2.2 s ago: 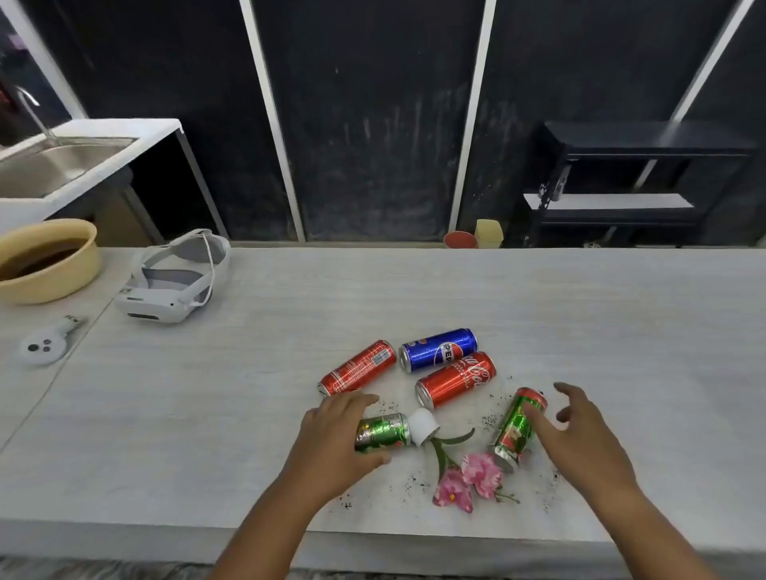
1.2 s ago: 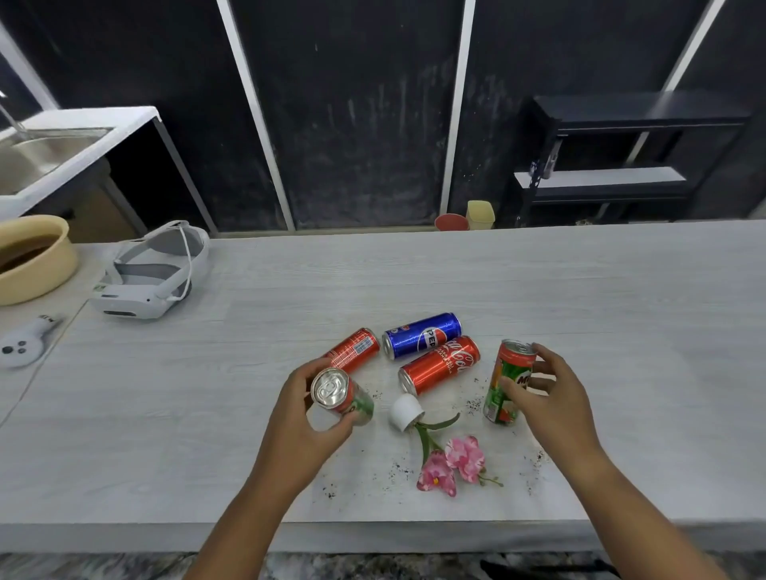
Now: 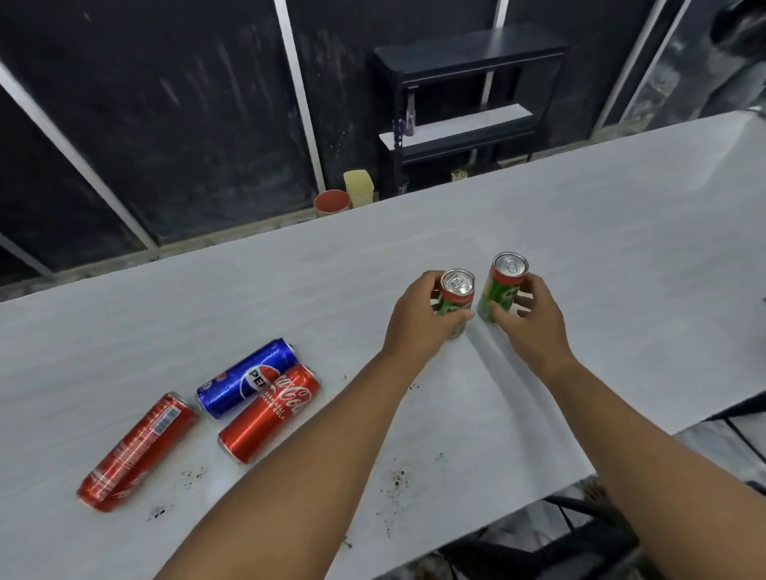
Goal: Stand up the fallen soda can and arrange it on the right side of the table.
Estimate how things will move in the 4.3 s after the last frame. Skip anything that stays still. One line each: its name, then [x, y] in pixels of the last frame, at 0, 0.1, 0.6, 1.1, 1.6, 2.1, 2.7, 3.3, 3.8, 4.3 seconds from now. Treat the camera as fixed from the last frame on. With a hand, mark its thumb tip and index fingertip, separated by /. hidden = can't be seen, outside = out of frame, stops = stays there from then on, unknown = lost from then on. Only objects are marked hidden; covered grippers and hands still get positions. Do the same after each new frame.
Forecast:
red Coca-Cola can: [136, 452] [136, 452] [136, 452] [136, 452] [136, 452] [135, 452] [85, 463] [116, 448] [278, 396] [473, 354]
red Coca-Cola can: [269, 414] [269, 414] [269, 414] [269, 414] [269, 414] [270, 411] [254, 400] [248, 400] [376, 373] [528, 349]
left hand: [472, 312]/[451, 280] [475, 317]/[453, 285] [468, 341]/[437, 298] [320, 380]/[289, 339] [170, 427]/[134, 393] [144, 484]/[106, 452] [108, 477]/[59, 434] [144, 458]/[90, 425] [297, 421]/[263, 367] [488, 385]/[458, 336]
right hand: [487, 308]/[509, 276] [487, 308]/[508, 279] [501, 326]/[530, 293] [419, 388]/[426, 360] [274, 400]/[299, 364] [256, 405]/[297, 365] [243, 414]/[267, 341] [235, 429]/[244, 378] [361, 392]/[384, 350] [506, 361]/[533, 331]

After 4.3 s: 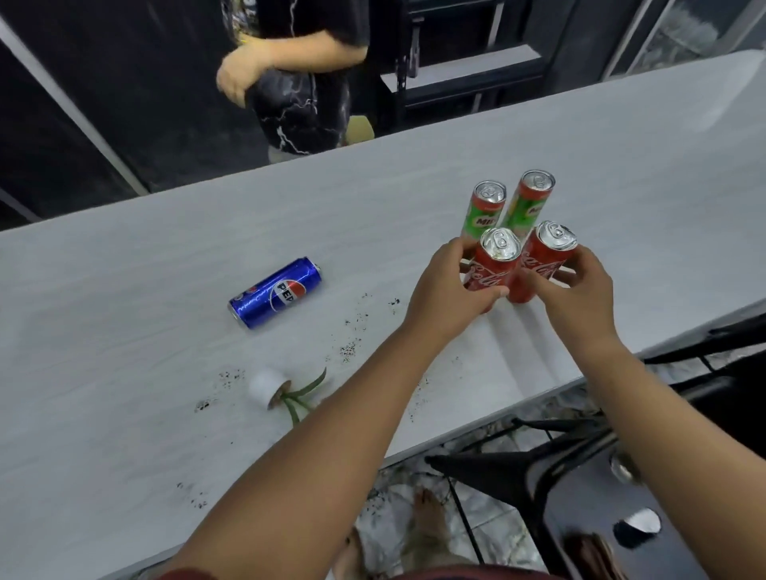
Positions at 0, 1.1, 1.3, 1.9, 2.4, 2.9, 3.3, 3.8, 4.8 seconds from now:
red Coca-Cola can: [492, 263] [518, 257] stops
red Coca-Cola can: [542, 259] [556, 251] stops
blue Pepsi can: [275, 292] [275, 292] [275, 292] [275, 292] [276, 295] [288, 276] [290, 281] [381, 283] [593, 289]
left hand: [507, 287]/[479, 246] [447, 301]/[432, 268] [374, 310]/[361, 282] [140, 398]/[138, 380] [132, 400]/[137, 379] [140, 394]/[138, 378] [143, 393]/[138, 379] [235, 331]/[235, 316] [493, 360]/[482, 327]
right hand: [523, 268]/[548, 243] [525, 308]/[549, 282] [460, 326]/[471, 301] [308, 300]/[304, 249] [303, 314]/[304, 278] [287, 288]/[290, 247] [271, 307]/[280, 266] [360, 309]/[377, 273] [566, 300]/[600, 281]

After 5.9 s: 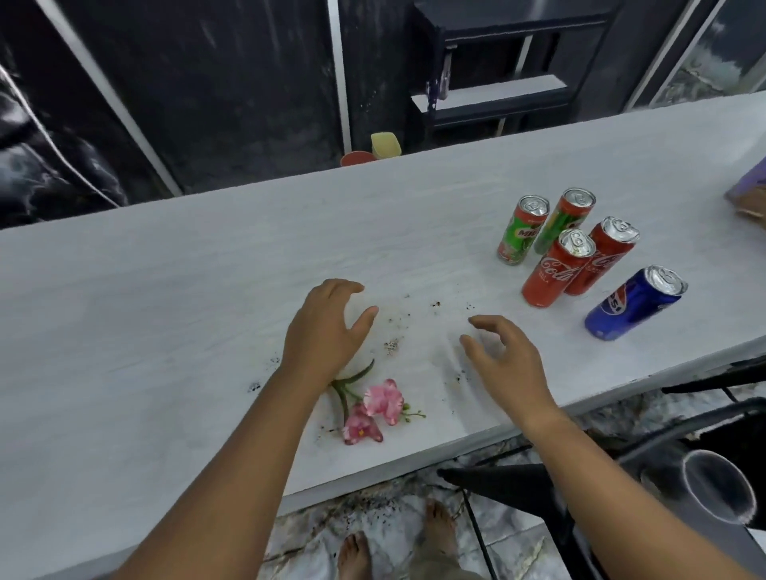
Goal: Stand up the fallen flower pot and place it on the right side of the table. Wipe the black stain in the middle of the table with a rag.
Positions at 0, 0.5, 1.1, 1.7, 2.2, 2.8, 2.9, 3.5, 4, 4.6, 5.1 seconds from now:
small white pot with pink flower: [341, 386] [341, 386] [327, 348] [349, 344] [347, 337] [427, 263] [442, 252] [457, 248] [453, 244] stops
left hand: [371, 305]/[360, 287] [204, 372]/[202, 360] [199, 370]/[196, 366] [199, 369]/[195, 365] [198, 368]/[195, 365] [201, 367]/[195, 364] [201, 368]/[195, 364] [202, 367]/[196, 362] [203, 370]/[197, 366] [385, 360]/[385, 345] [667, 489]/[672, 474]
right hand: [464, 338]/[468, 323] [331, 368]/[311, 346] [319, 359]/[313, 339] [338, 332]/[325, 329] [345, 352]/[334, 321] [419, 271]/[428, 250] [432, 259]/[443, 239] [445, 251]/[470, 236] [462, 271]/[470, 252] [517, 360]/[527, 338] [719, 538]/[749, 522]

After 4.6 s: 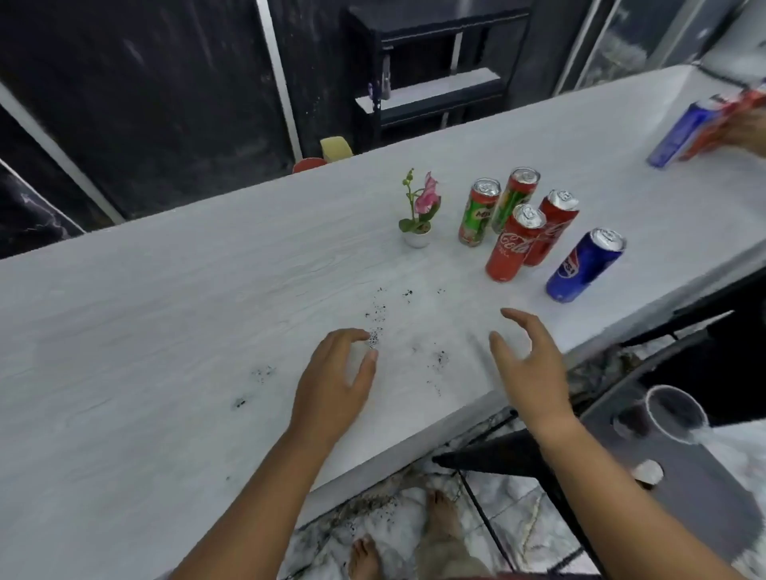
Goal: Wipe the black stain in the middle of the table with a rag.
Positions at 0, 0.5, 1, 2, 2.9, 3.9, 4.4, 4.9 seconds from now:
brown rag: hidden [667, 541] [652, 547] [669, 485] [370, 372] [221, 335] [244, 397] [230, 400]
left hand: [371, 351]/[369, 337] [640, 422]/[642, 409] [633, 515]/[642, 493] [652, 484]/[652, 462] [340, 379]/[340, 365] [156, 415]/[153, 402] stops
right hand: [495, 331]/[500, 309] [688, 458]/[710, 439] [654, 576]/[685, 554] [706, 512]/[708, 492] [403, 358]/[395, 350] [228, 335]/[218, 317] [254, 401]/[239, 389] [238, 402]/[225, 394]

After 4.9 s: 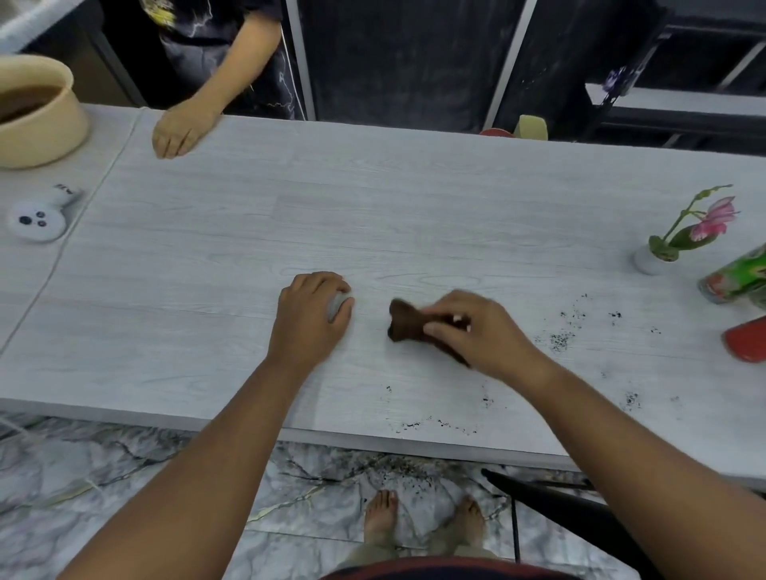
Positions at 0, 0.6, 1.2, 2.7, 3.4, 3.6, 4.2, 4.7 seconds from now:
brown rag: [421, 326] [398, 365] [374, 250] [657, 313] [586, 296] [586, 300] [609, 347] [641, 391]
left hand: [346, 301]/[343, 291] [320, 314]/[312, 295] [319, 313]/[311, 293] [359, 327]/[339, 301] stops
right hand: [429, 331]/[421, 319] [410, 379]/[396, 359] [386, 253]/[375, 244] [666, 321]/[663, 315] [597, 299]/[597, 286] [595, 306]/[592, 305] [619, 351]/[618, 337] [647, 398]/[647, 390]

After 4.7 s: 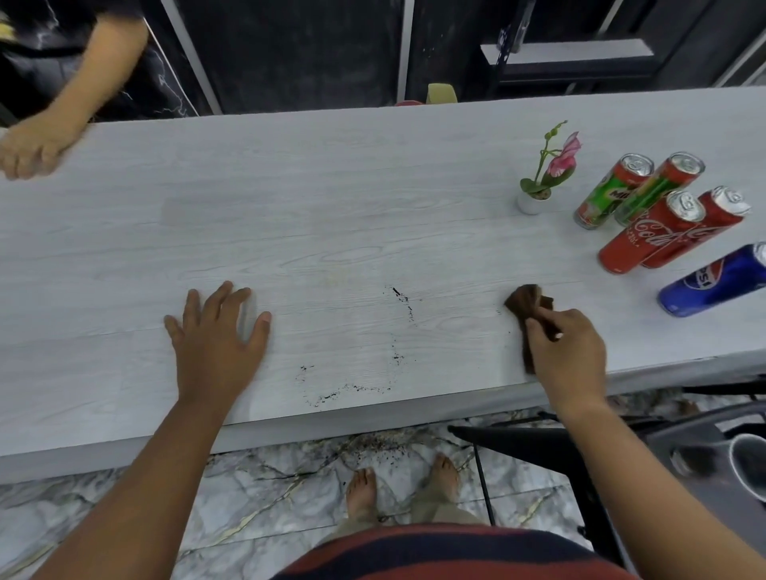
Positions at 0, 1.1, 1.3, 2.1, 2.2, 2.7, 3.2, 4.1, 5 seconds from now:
brown rag: [530, 318] [430, 332] [430, 329] [404, 294] [408, 257] [381, 322] [380, 276] [269, 333] [275, 349]
left hand: [263, 315]/[243, 294] [261, 316]/[243, 294] [261, 316]/[242, 294] [261, 316]/[242, 294] [260, 316]/[243, 293] [259, 316]/[243, 293] [261, 316]/[242, 293] [224, 334]/[218, 304] [222, 333]/[217, 304]
right hand: [534, 322]/[535, 316] [431, 337]/[431, 324] [433, 325]/[432, 317] [414, 297]/[412, 284] [420, 260]/[416, 248] [397, 334]/[385, 319] [396, 286]/[384, 269] [293, 330]/[269, 320] [299, 347]/[278, 343]

